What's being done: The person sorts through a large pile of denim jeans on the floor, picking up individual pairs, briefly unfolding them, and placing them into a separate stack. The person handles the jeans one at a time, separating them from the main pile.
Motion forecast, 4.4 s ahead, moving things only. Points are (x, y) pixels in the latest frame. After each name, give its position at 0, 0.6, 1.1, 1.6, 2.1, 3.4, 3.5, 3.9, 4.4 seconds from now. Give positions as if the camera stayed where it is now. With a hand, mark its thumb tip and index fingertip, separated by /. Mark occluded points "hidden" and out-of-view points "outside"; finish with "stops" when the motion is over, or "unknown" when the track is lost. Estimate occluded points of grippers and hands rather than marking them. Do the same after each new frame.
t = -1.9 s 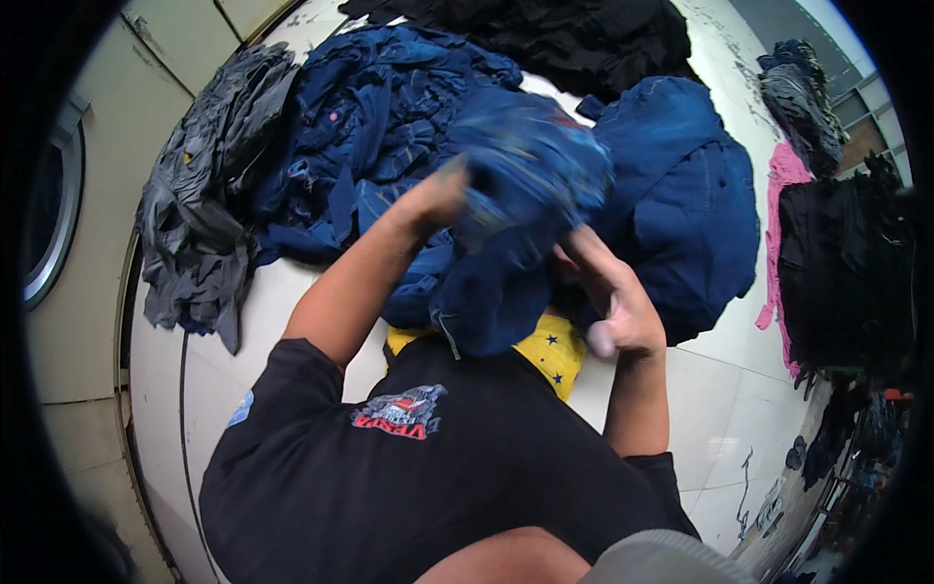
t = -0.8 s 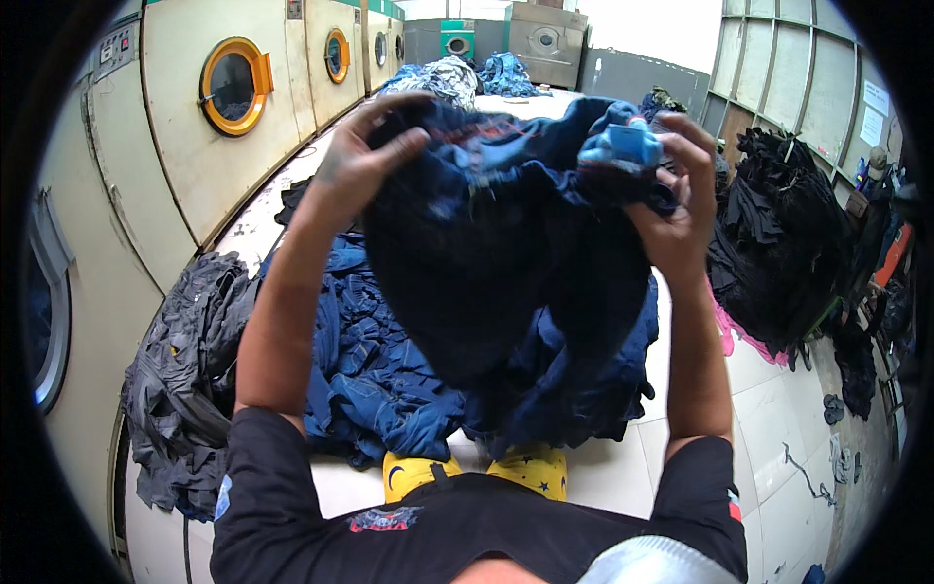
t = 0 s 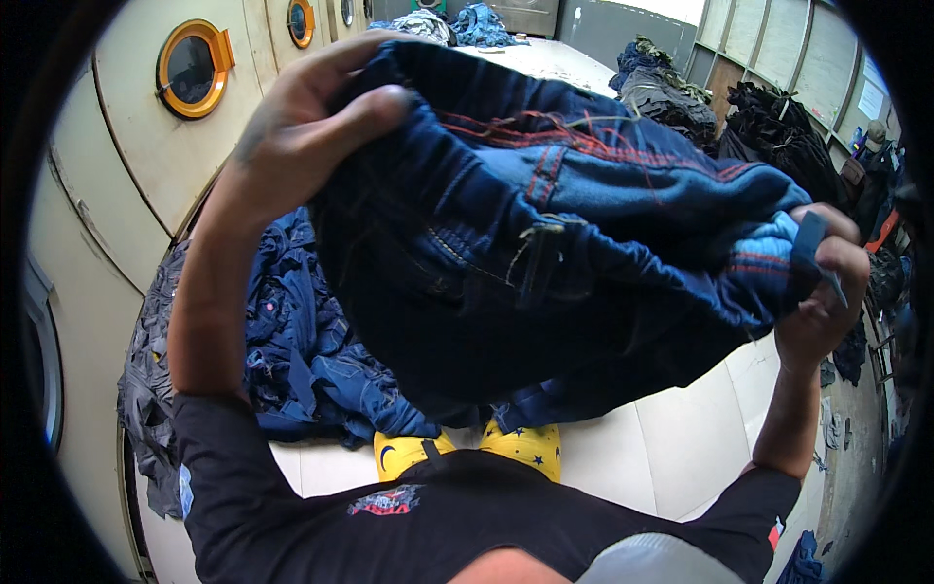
blue denim jeans: (540, 263) (596, 201) (554, 275) (554, 275) (554, 275) (554, 275) (554, 275) hidden hidden
blue denim jeans: hidden hidden hidden (390, 394) (380, 367) (476, 408) (530, 349) (594, 221) (552, 262)
left hand: (408, 118)/(430, 82) (516, 39)/(521, 4) (508, 334)/(497, 297) (407, 391)/(387, 348) (338, 364)/(352, 352) (319, 400)/(346, 352) (328, 286)/(341, 244) (570, 102)/(562, 62) (403, 385)/(368, 356)
right hand: (760, 276)/(807, 246) (761, 97)/(756, 97) (646, 320)/(653, 307) (508, 433)/(515, 414) (461, 375)/(450, 358) (673, 478)/(693, 425) (742, 381)/(749, 333) (643, 115)/(656, 102) (627, 375)/(630, 358)

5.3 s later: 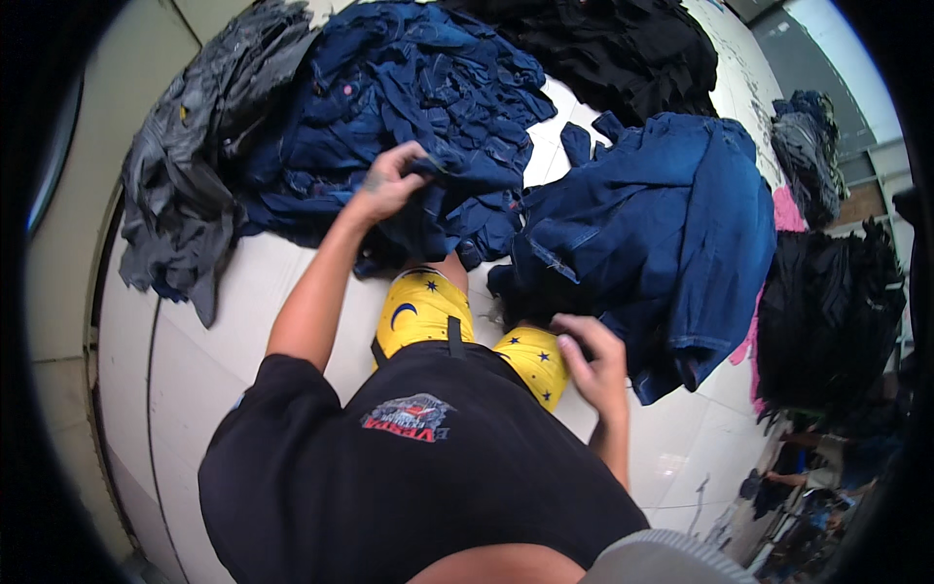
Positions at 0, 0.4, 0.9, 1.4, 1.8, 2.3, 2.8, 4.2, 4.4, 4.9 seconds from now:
blue denim jeans: (445, 204) (470, 212) (529, 156) (606, 217) (648, 393) (774, 164) (665, 227) stops
blue denim jeans: hidden hidden hidden hidden hidden hidden hidden (409, 185) (404, 217) (369, 185)
left hand: (428, 181)/(429, 170) (367, 206)/(414, 114) (459, 10)/outside (695, 188)/(726, 93) (567, 373)/(661, 262) (783, 123)/(767, 80) (533, 249)/(527, 206) (476, 267)/(452, 195) (436, 298)/(424, 271) (322, 254)/(330, 248)
right hand: (563, 337)/(561, 319) (634, 202)/(561, 180) (668, 248)/(774, 152) (757, 231)/(789, 171) (810, 463)/(827, 431) (842, 247)/(848, 248) (705, 392)/(719, 385) (420, 300)/(389, 274) (432, 343)/(395, 325) (478, 252)/(525, 199)

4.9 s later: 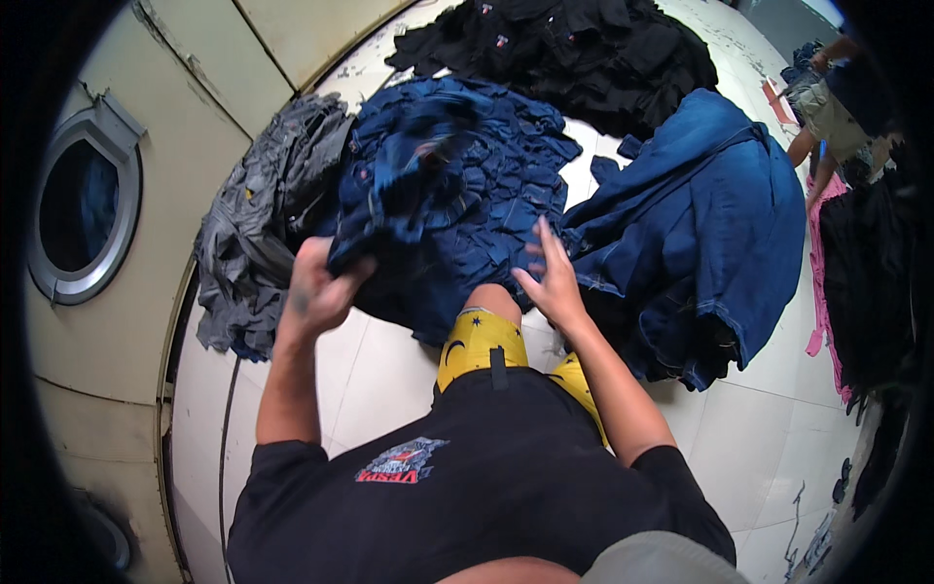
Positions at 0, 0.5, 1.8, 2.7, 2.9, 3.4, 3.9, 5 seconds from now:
blue denim jeans: (401, 219) (304, 355) (690, 221) (690, 221) (690, 221) (690, 221) (690, 221) hidden
blue denim jeans: hidden hidden hidden (410, 196) (447, 223) (695, 393) (790, 128) (713, 232)
left hand: (367, 269)/(374, 265) (240, 265)/(225, 226) (552, 300)/(536, 276) (393, 220)/(384, 212) (475, 261)/(457, 239) (578, 371)/(630, 356) (750, 23)/outside (504, 283)/(518, 266)
right hand: (512, 274)/(543, 219) (426, 385)/(385, 359) (774, 364)/(783, 356) (542, 350)/(549, 330) (480, 296)/(479, 260) (798, 408)/(776, 400) unknown

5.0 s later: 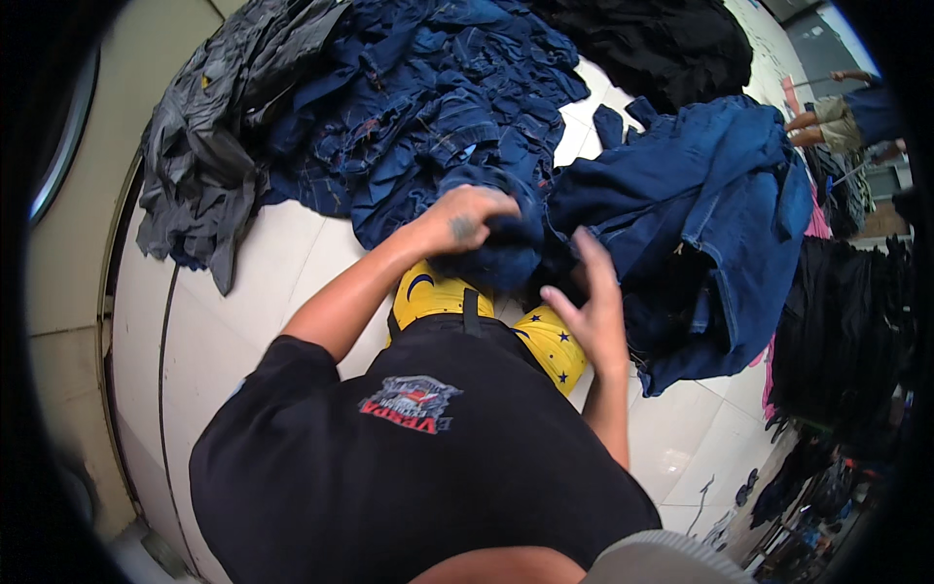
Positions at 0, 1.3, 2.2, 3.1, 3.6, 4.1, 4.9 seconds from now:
blue denim jeans: (489, 212) (858, 183) (706, 222) (706, 222) (706, 222) (706, 222) hidden
blue denim jeans: hidden hidden (472, 149) (481, 149) (616, 134) (641, 287) (704, 221)

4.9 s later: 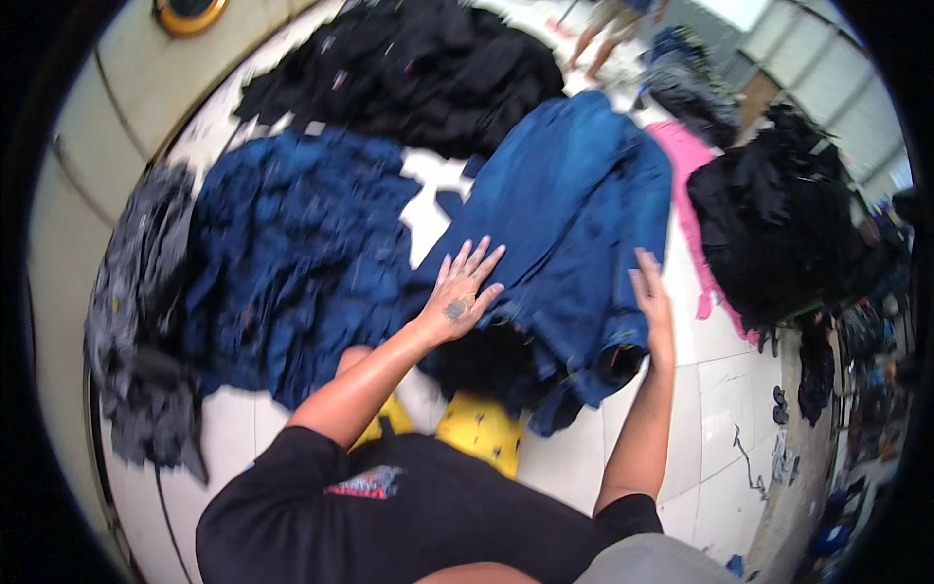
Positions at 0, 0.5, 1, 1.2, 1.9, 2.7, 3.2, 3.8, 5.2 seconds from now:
blue denim jeans: hidden (228, 322) (228, 322) (248, 292) (326, 294) (546, 320) (598, 169) (554, 241) (554, 241)
blue denim jeans: hidden hidden hidden hidden hidden hidden hidden (328, 339) (635, 477)
left hand: (500, 291)/(500, 250) (304, 313)/(269, 287) (278, 277)/(272, 259) (236, 251)/(234, 231) (211, 258)/(255, 215) (319, 264)/(269, 236) (618, 125)/(595, 70) (377, 337)/(334, 310) (637, 405)/(653, 373)
right hand: (633, 275)/(636, 255) (529, 445)/(535, 428) (450, 396)/(448, 374) (425, 393)/(425, 353) (459, 161)/(548, 110) (699, 416)/(733, 436) (674, 162)/(698, 144) (524, 452)/(531, 443) (873, 280)/(915, 244)

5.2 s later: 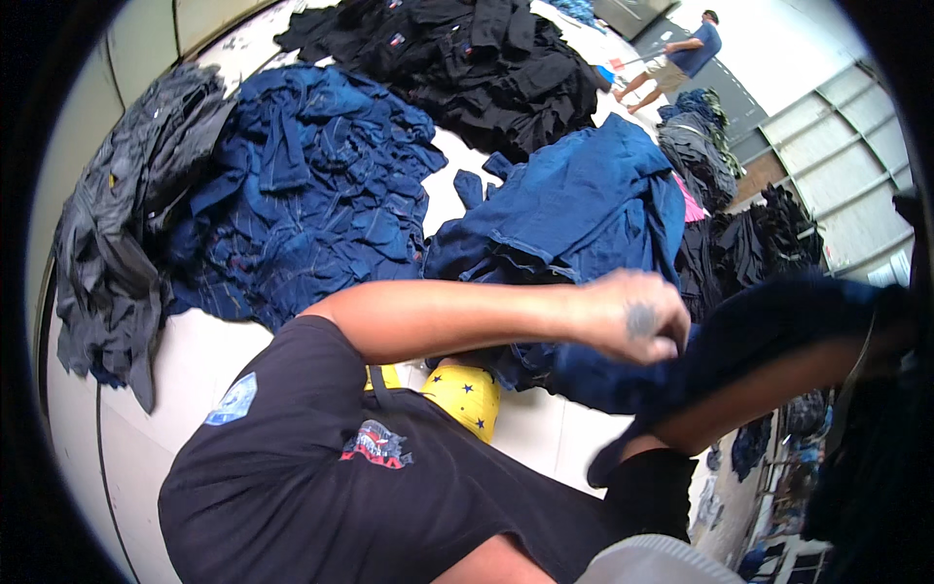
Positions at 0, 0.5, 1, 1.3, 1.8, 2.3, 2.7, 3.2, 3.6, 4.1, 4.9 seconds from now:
blue denim jeans: (730, 343) (563, 226) (593, 224) (562, 232) (565, 216) stops
blue denim jeans: hidden hidden hidden hidden (357, 218) (357, 218) (338, 235) (398, 183) (448, 246) (520, 248) (697, 247)
left hand: (667, 360)/(676, 341) (581, 319)/(580, 325) (595, 169)/(592, 153) (597, 272)/(604, 251) (588, 261)/(595, 234) (338, 271)/(312, 234) (318, 268)/(291, 274) (316, 163)/(342, 166) (249, 219)/(263, 195) (566, 219)/(593, 176) (601, 320)/(606, 326)
right hand: (829, 299)/(864, 293) (635, 195)/(641, 180) (679, 158)/(681, 152) (631, 208)/(634, 206) (605, 176)/(616, 164) (607, 185)/(618, 170) (615, 178)/(622, 165) (518, 272)/(518, 226) (491, 243)/(464, 236) (541, 300)/(519, 272) (704, 153)/(726, 148)

